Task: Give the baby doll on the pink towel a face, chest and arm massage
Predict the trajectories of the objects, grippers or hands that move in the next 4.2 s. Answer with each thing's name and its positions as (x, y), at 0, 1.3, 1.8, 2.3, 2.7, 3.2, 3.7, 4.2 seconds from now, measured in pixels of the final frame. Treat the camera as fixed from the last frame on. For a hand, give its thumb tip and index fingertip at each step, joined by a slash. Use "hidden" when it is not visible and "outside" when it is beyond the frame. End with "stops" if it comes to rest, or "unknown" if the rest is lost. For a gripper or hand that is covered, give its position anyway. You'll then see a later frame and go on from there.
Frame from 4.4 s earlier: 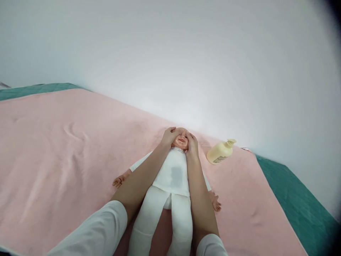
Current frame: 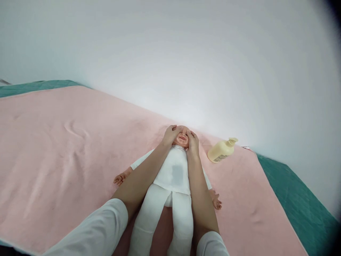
left hand: (181, 128)/(177, 126) (177, 129)/(179, 125) (176, 130)/(174, 128) (182, 142)/(176, 130) (180, 142)/(175, 128) (178, 138)/(174, 128) (178, 137)/(175, 128) (181, 143)/(174, 129)
right hand: (187, 130)/(187, 130) (189, 133)/(189, 131) (182, 142)/(189, 134) (180, 146)/(189, 133) (181, 143)/(190, 134) (185, 142)/(191, 134) (186, 142)/(191, 135) (180, 143)/(190, 134)

